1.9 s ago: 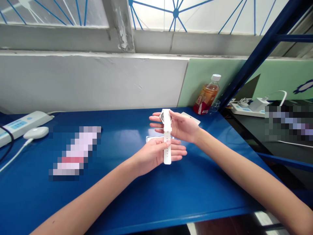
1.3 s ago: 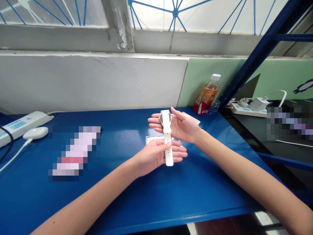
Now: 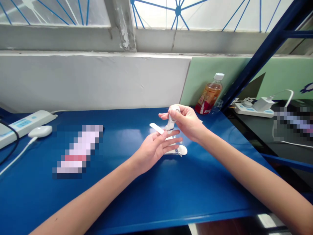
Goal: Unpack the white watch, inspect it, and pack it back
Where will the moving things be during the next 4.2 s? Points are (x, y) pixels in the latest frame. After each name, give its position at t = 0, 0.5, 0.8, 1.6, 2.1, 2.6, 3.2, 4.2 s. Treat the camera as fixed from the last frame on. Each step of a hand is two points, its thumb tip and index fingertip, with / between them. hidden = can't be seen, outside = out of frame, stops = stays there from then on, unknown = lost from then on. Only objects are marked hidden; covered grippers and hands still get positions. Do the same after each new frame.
white wristwatch: (172, 117) (168, 127) (169, 127) (170, 129) (167, 127) (175, 138) (183, 135) (178, 141)
left hand: (171, 131)/(177, 130) (175, 137)/(183, 143) (177, 136)/(182, 140) (178, 140)/(184, 145) (174, 136)/(177, 140) (167, 145)/(173, 136) (170, 154)/(168, 136) (170, 151)/(169, 138)
right hand: (169, 110)/(169, 115) (165, 112)/(155, 120) (166, 114)/(156, 116) (173, 101)/(156, 119) (174, 101)/(158, 115) (183, 138)/(175, 130) (190, 134)/(183, 132) (186, 143)/(179, 143)

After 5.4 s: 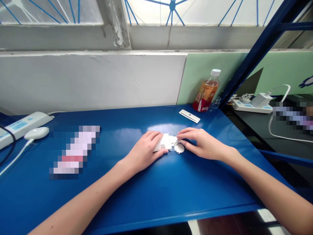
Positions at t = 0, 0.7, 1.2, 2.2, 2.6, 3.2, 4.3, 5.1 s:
clear plastic pouch with white card and round tag: (165, 142) (165, 142) (165, 142) (165, 143) (165, 143) (164, 143) (168, 137) (173, 146)
left hand: (167, 151)/(166, 137) (167, 150)/(167, 136) (167, 150)/(166, 135) (167, 150)/(167, 136) (167, 151)/(168, 136) (168, 152)/(167, 135) (159, 143)/(165, 130) (163, 144)/(163, 128)
right hand: (183, 142)/(175, 143) (179, 149)/(171, 130) (180, 141)/(172, 136) (174, 149)/(168, 141) (173, 152)/(167, 148) (175, 146)/(166, 137) (184, 133)/(180, 132) (178, 129)/(176, 132)

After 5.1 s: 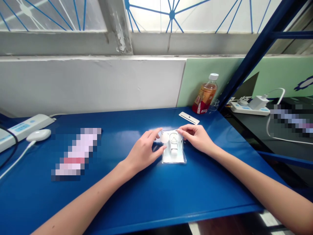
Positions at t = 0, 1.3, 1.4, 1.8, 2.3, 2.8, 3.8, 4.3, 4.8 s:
clear plastic pouch with white card and round tag: (174, 148) (171, 148) (171, 148) (170, 148) (168, 144) (166, 143) stops
left hand: (163, 146)/(164, 130) (169, 164)/(166, 134) (169, 165)/(165, 134) (169, 162)/(167, 134) (161, 147)/(165, 135) (161, 154)/(161, 135) unknown
right hand: (178, 131)/(177, 133) (181, 165)/(172, 131) (181, 164)/(172, 130) (180, 162)/(170, 132) (179, 142)/(176, 141) (179, 151)/(172, 132) stops

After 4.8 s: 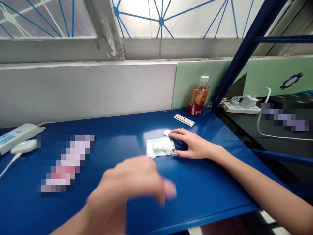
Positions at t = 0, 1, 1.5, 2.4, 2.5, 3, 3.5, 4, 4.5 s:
white wristwatch: (165, 146) hidden hidden hidden hidden hidden hidden hidden (172, 143)
left hand: (145, 232)/(151, 204) (155, 143)/(155, 136) (160, 159)/(158, 136) (161, 158)/(157, 138) (161, 158)/(157, 139) (162, 156)/(157, 140) (159, 156)/(155, 138) (159, 155)/(157, 136) (158, 152)/(157, 139)
right hand: (175, 155)/(167, 136) (173, 140)/(171, 138) (173, 149)/(166, 137) (171, 144)/(164, 138) (172, 144)/(165, 137) (173, 142)/(166, 133) (180, 139)/(168, 137) (174, 146)/(169, 141) (175, 147)/(171, 143)

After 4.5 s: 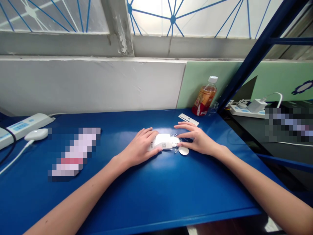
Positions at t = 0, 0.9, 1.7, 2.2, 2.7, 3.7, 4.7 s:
white wristwatch: (176, 141) (180, 137) (186, 134) (174, 134) (163, 123) (163, 124) (168, 124)
clear plastic pouch with white card and round tag: (163, 142) (162, 141) (161, 143) (159, 142) (151, 136) stops
left hand: (161, 149)/(161, 136) (161, 149)/(160, 137) (162, 152)/(159, 139) (162, 153)/(163, 134) (169, 134)/(173, 142) (169, 139)/(176, 143) (171, 136)/(178, 144)
right hand: (178, 146)/(175, 141) (185, 136)/(181, 138) (188, 120)/(186, 128) (169, 123)/(161, 119) (166, 111)/(153, 113) (168, 110)/(150, 117) (163, 114)/(152, 116)

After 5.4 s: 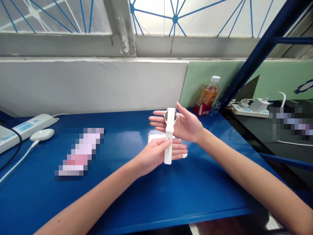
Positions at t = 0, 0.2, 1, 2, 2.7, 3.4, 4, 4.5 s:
white wristwatch: (170, 124) (170, 124) (172, 119) (169, 128) (169, 127) (169, 126) (169, 130) (176, 138)
clear plastic pouch with white card and round tag: (156, 137) (156, 137) (156, 137) (156, 137) (156, 137) (156, 137) (156, 137) (171, 146)
left hand: (175, 139)/(182, 143) (175, 139)/(183, 143) (164, 130)/(172, 129) (177, 139)/(181, 144) (175, 138)/(180, 142) (174, 137)/(179, 141) (162, 138)/(166, 129) (169, 147)/(172, 132)
right hand: (175, 103)/(155, 114) (174, 104)/(155, 114) (175, 103)/(168, 112) (175, 102)/(154, 116) (181, 98)/(156, 117) (179, 100)/(156, 116) (184, 124)/(173, 122) (180, 138)/(178, 136)

